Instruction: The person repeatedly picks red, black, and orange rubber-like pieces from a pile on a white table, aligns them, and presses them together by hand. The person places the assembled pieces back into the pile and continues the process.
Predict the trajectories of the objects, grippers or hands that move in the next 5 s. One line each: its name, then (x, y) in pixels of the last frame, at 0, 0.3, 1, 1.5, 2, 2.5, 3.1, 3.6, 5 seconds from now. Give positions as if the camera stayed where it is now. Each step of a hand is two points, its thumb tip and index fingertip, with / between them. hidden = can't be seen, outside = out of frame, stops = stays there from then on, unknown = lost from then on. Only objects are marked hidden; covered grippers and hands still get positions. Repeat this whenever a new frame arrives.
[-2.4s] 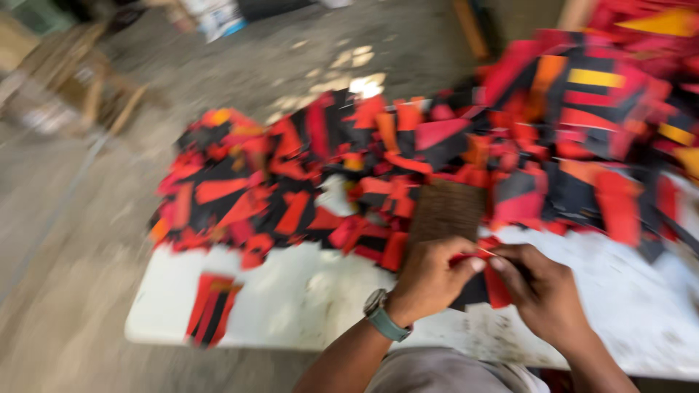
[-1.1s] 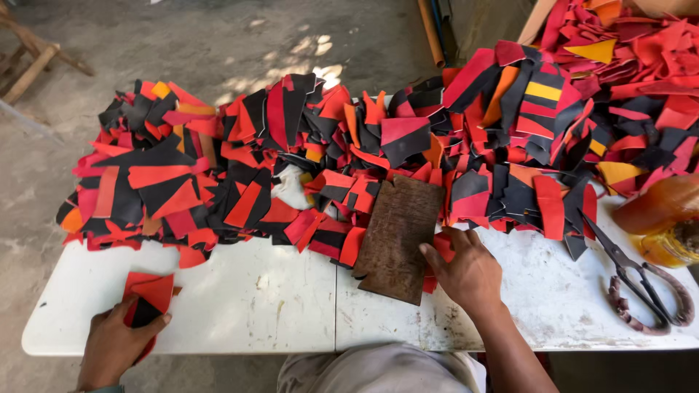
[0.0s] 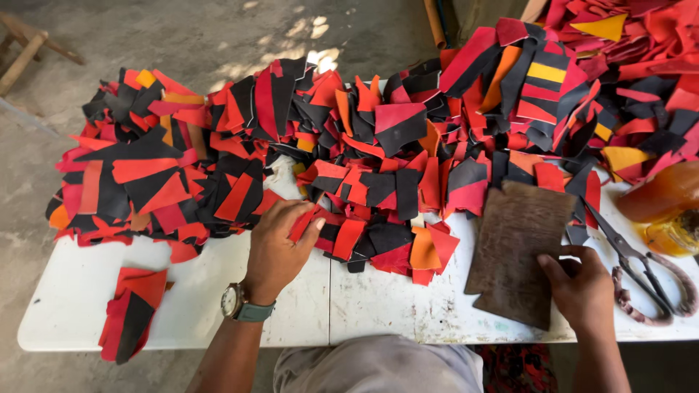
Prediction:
red, black and crimson patchwork piece: (297, 218) (297, 218) (291, 217) (299, 216) (243, 189) (379, 314) (450, 262) (463, 234) (430, 204)
left hand: (321, 220)/(310, 204) (278, 218)/(266, 205) (293, 227)/(285, 214) (307, 216)/(299, 203) (212, 173)/(226, 172) (378, 303)/(411, 277) (437, 247)/(447, 227) (394, 216)/(435, 215) (444, 218)/(438, 207)
right hand: (545, 261)/(564, 256) (540, 265)/(563, 259) (448, 279)/(457, 251) (333, 279)/(336, 233) (305, 265)/(303, 223) (424, 299)/(398, 311) (501, 276)/(476, 261) (506, 256)/(499, 247) (455, 245)/(444, 244)

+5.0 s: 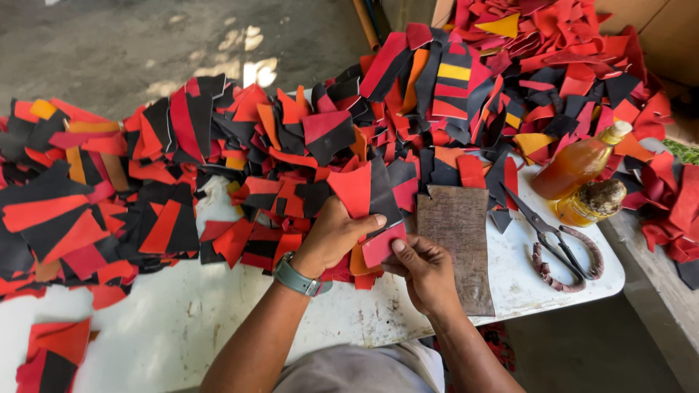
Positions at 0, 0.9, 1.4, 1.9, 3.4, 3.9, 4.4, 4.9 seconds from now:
red, black and crimson patchwork piece: (369, 207) (369, 219) (444, 260) (444, 260) (445, 262) (394, 210) (365, 215) (361, 214)
left hand: (383, 220)/(377, 209) (380, 231)/(377, 214) (409, 267)/(403, 278) (413, 262)/(407, 270) (416, 281)/(402, 269) (333, 226)/(347, 204) (380, 242)/(379, 226) (377, 243)/(375, 235)
right hand: (400, 244)/(391, 244) (398, 254)/(388, 248) (486, 253)/(490, 230) (509, 240)/(497, 232) (485, 258)/(491, 254) (447, 227)/(445, 224) (396, 252)/(399, 236) (393, 249)/(399, 239)

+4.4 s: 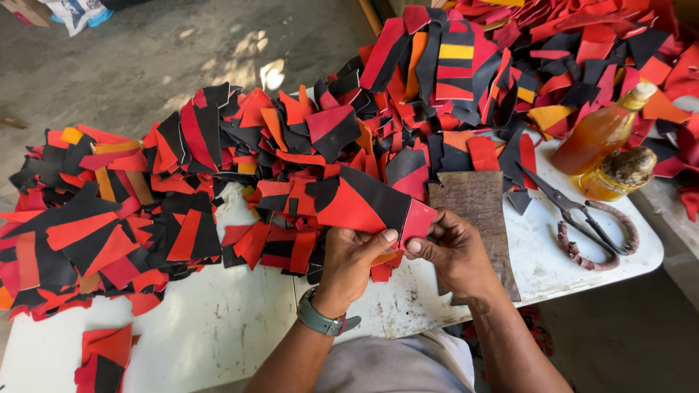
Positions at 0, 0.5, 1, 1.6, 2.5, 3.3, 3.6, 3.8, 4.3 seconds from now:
red, black and crimson patchwork piece: (377, 207) (374, 207) (372, 203) (366, 207) (368, 211) (367, 217) (366, 215) (366, 221) (363, 222)
left hand: (394, 234)/(392, 217) (391, 235)/(389, 227) (389, 230)/(384, 221) (386, 225)/(380, 206) (383, 240)/(383, 232) (381, 248)/(379, 240) (382, 241)/(381, 236) (380, 244)/(381, 243) (380, 243)/(378, 239)
right hand: (412, 242)/(414, 226) (408, 240)/(415, 229) (406, 237)/(412, 218) (407, 230)/(399, 214) (395, 247)/(397, 238) (398, 257)/(393, 240) (396, 254)/(393, 240) (391, 251)/(388, 238) (390, 240)/(388, 239)

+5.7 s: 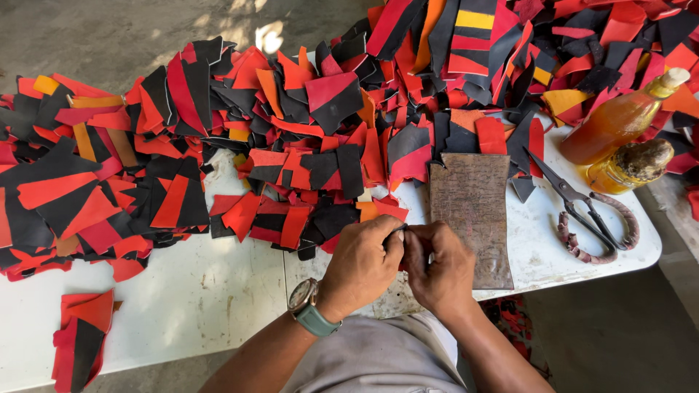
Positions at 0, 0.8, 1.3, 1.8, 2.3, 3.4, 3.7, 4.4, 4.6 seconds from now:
red, black and crimson patchwork piece: (404, 246) (402, 239) (420, 242) (431, 239) (424, 236) (429, 239) (419, 236) (426, 242) (433, 244)
left hand: (401, 232)/(401, 226) (406, 264)/(404, 214) (414, 257)/(413, 221) (434, 261)/(438, 252) (426, 258)/(430, 258) (422, 263)/(434, 254) (416, 262)/(430, 259) (420, 265)/(436, 254) (416, 268)/(438, 250)
right hand: (407, 236)/(416, 237) (423, 261)/(423, 239) (427, 264)/(431, 250) (465, 265)/(462, 259) (455, 240)/(453, 235) (457, 267)/(454, 259) (439, 258)/(444, 226) (457, 237)/(449, 233) (471, 232)/(469, 222)

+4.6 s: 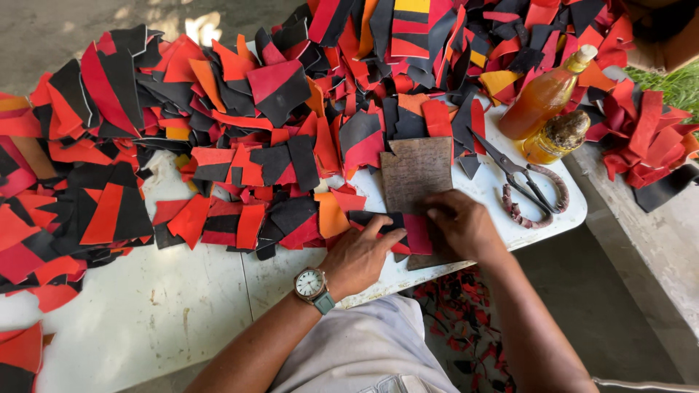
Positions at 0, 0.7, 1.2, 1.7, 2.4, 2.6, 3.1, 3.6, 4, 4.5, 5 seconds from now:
right hand: (427, 213)/(425, 204) (424, 219)/(421, 212) (425, 220)/(423, 213) (475, 203)/(477, 197) (417, 242)/(416, 234) (415, 245)/(415, 238) (416, 245)/(417, 238) (431, 213)/(429, 211) (475, 210)/(473, 209) (414, 242)/(412, 236) (411, 241)/(412, 235)

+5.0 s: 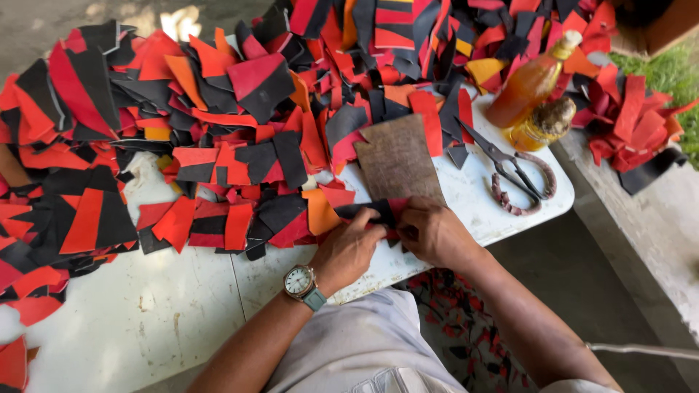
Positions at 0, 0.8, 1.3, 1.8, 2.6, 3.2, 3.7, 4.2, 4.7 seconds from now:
brown rectangular board: (400, 171) (400, 183) (396, 188) (396, 192) (394, 168) (394, 168) (394, 168) (397, 178) (404, 189)
red, black and crimson patchwork piece: (379, 214) (380, 237) (387, 239) (352, 209) (337, 216) (346, 223) (20, 363) (4, 373) outside
left hand: (375, 243)/(381, 235) (369, 210)/(357, 196) (388, 245)/(369, 219) (348, 204)/(345, 199) (333, 195)/(328, 197) (348, 198)/(342, 198) (17, 322)/outside (75, 372)/(16, 350) (115, 310)/(70, 301)
right hand: (403, 233)/(404, 228) (429, 184)/(422, 182) (436, 178)/(419, 180) (402, 201)/(409, 179) (358, 201)/(348, 169) (357, 170)/(358, 165) (406, 157)/(410, 151) (392, 197)/(394, 186) (370, 214)/(367, 202)

